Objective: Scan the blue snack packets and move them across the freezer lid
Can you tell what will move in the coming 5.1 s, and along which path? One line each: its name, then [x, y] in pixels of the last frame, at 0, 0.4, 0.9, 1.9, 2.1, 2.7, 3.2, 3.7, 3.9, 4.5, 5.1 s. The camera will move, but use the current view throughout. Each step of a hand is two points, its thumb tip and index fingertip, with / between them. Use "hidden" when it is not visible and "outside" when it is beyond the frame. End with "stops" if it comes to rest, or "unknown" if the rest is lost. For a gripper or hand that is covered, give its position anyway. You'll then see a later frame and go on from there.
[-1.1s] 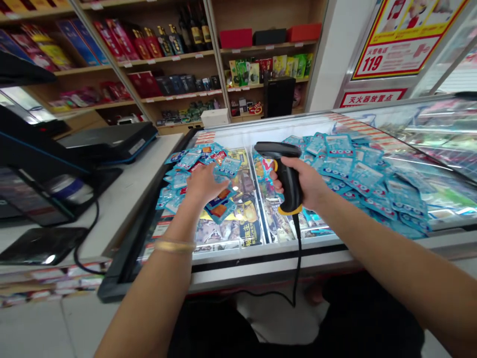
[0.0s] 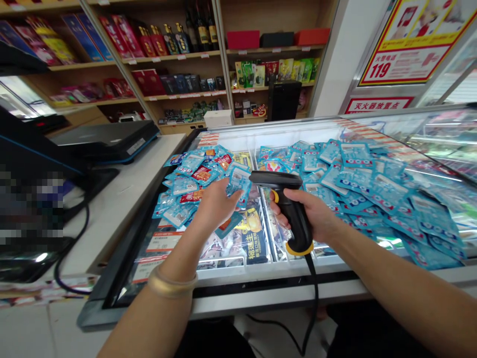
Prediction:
black and yellow barcode scanner: [292, 209] [291, 210] [309, 196] [433, 177] [394, 176] [287, 208] [286, 210] [288, 210] [289, 208] [291, 208] [307, 198]
blue snack packet: [239, 183] [239, 184] [247, 176] [331, 161] hidden hidden hidden hidden hidden hidden hidden
blue snack packet: hidden hidden hidden hidden hidden hidden [197, 186] [199, 164] [228, 178] [241, 185] [249, 179]
left hand: [241, 191]/[234, 196] [241, 191]/[232, 197] [252, 180]/[246, 173] [339, 174]/[333, 153] [283, 170]/[277, 153] [219, 195]/[209, 177] [214, 182]/[206, 176] [190, 166]/[196, 172] [221, 173]/[217, 175] [245, 190]/[238, 187] [252, 181]/[245, 171]
right hand: [282, 192]/[273, 201] [281, 192]/[274, 202] [305, 178]/[293, 186] [436, 157]/[417, 164] [393, 153]/[377, 161] [275, 191]/[270, 199] [275, 193]/[270, 201] [275, 192]/[269, 201] [278, 191]/[270, 199] [280, 192]/[273, 200] [302, 179]/[290, 188]

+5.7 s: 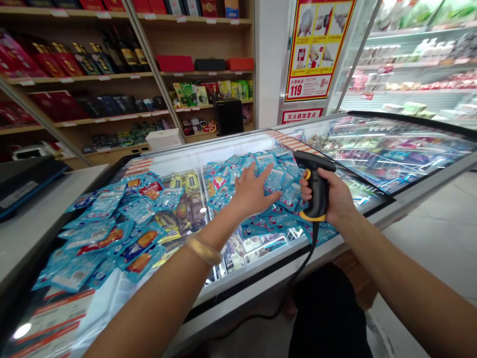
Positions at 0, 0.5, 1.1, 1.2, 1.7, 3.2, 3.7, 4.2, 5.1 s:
black and yellow barcode scanner: [317, 185] [306, 179] [227, 194] [214, 204] [218, 212] [295, 176] [309, 179] [315, 172] [212, 226]
blue snack packet: [168, 198] [168, 198] [172, 200] [173, 200] [178, 209] [240, 170] [268, 178] hidden hidden
left hand: [278, 191]/[268, 165] [286, 196]/[276, 170] [181, 199]/[177, 190] [180, 204]/[181, 197] [183, 218]/[170, 209] [240, 169]/[231, 153] [271, 184]/[263, 169] [270, 190]/[258, 173] [158, 242]/[149, 232]
right hand: [313, 170]/[306, 175] [305, 166]/[299, 172] [220, 178]/[217, 185] [207, 188]/[203, 195] [210, 197]/[206, 205] [291, 159]/[286, 165] [309, 164]/[303, 170] [314, 161]/[308, 165] [200, 212]/[198, 220]

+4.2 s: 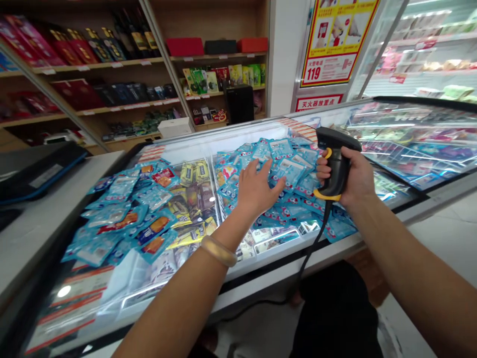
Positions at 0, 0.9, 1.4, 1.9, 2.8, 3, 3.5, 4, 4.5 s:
black and yellow barcode scanner: [335, 162] [222, 215] [219, 220] [220, 221] [218, 222] [220, 216] [326, 173] [338, 178] [328, 164]
blue snack packet: [153, 228] [153, 228] [154, 213] [155, 199] [178, 198] [175, 198] [233, 184] [286, 172] hidden
left hand: [282, 180]/[269, 163] [169, 227]/[161, 217] unknown
right hand: [335, 149]/[327, 154] [210, 200]/[208, 208] [208, 206]/[207, 215] [209, 204]/[206, 212] [206, 204]/[205, 214] [208, 199]/[205, 208] [325, 154]/[315, 161] [338, 162]/[330, 168] [327, 149]/[323, 155]

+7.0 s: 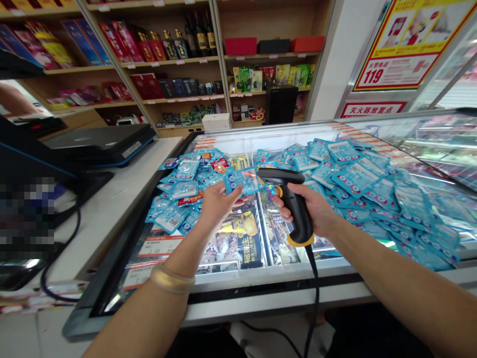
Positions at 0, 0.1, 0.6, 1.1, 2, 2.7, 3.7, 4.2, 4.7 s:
black and yellow barcode scanner: [294, 204] [295, 204] [368, 185] [398, 203] [266, 213] [268, 218] [271, 215] [413, 176] [404, 186]
blue snack packet: [242, 182] [243, 182] [304, 161] [312, 185] hidden hidden hidden hidden hidden
blue snack packet: hidden hidden hidden hidden hidden [193, 191] [275, 172] [324, 161] [321, 174]
left hand: [250, 185]/[239, 192] [250, 186]/[239, 192] [297, 171]/[290, 172] [311, 192]/[305, 175] [201, 188]/[185, 182] [201, 191]/[197, 179] unknown
right hand: [286, 186]/[281, 198] [286, 186]/[280, 197] [367, 165]/[351, 172] [399, 183]/[382, 188] [255, 196]/[250, 204] [257, 200]/[251, 207] [262, 195]/[257, 204] [409, 158]/[393, 163] [404, 167]/[386, 173]

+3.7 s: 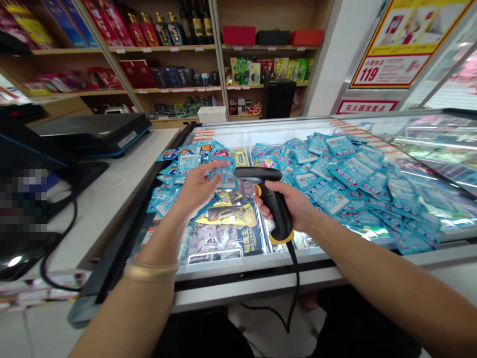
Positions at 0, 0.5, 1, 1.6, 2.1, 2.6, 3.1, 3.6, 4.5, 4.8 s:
black and yellow barcode scanner: [274, 203] [405, 167] [397, 177] [316, 173] [272, 198] [282, 198] [282, 199] [280, 199] [396, 173] [388, 182]
blue snack packet: [276, 164] [323, 154] [320, 167] hidden hidden hidden hidden hidden hidden hidden
blue snack packet: hidden [196, 189] [196, 189] [194, 189] [192, 189] [213, 171] [231, 180] [233, 178] [332, 149] [325, 167]
right hand: [265, 184]/[260, 193] [402, 150]/[388, 155] [397, 159]/[381, 165] [310, 154]/[301, 163] [263, 180]/[257, 189] [272, 182]/[263, 189] [272, 181]/[263, 190] [270, 183]/[263, 192] [396, 155]/[380, 161] [388, 164]/[371, 170]

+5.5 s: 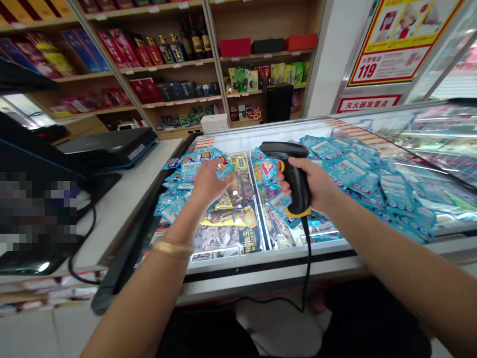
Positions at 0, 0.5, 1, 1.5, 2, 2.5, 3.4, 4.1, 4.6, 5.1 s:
black and yellow barcode scanner: [295, 177] [267, 198] [268, 202] [269, 202] [271, 198] [360, 165] [338, 159] [271, 195] [271, 203] [272, 205]
blue snack packet: hidden [206, 195] [226, 183] [229, 190] [231, 189] [295, 154] hidden hidden hidden hidden
left hand: [235, 176]/[224, 162] [213, 207]/[197, 185] [235, 187]/[229, 183] [233, 192]/[227, 199] [236, 191]/[233, 192] [300, 154]/[287, 140] [262, 165]/[258, 151] [221, 180]/[214, 163] [223, 171]/[218, 170] [221, 173]/[219, 170]
right hand: [286, 159]/[282, 167] [257, 183]/[254, 191] [258, 188]/[255, 195] [257, 187]/[254, 196] [258, 183]/[255, 192] [357, 146]/[345, 155] [332, 142]/[324, 150] [261, 181]/[259, 188] [256, 191]/[258, 199] [255, 193]/[258, 201]

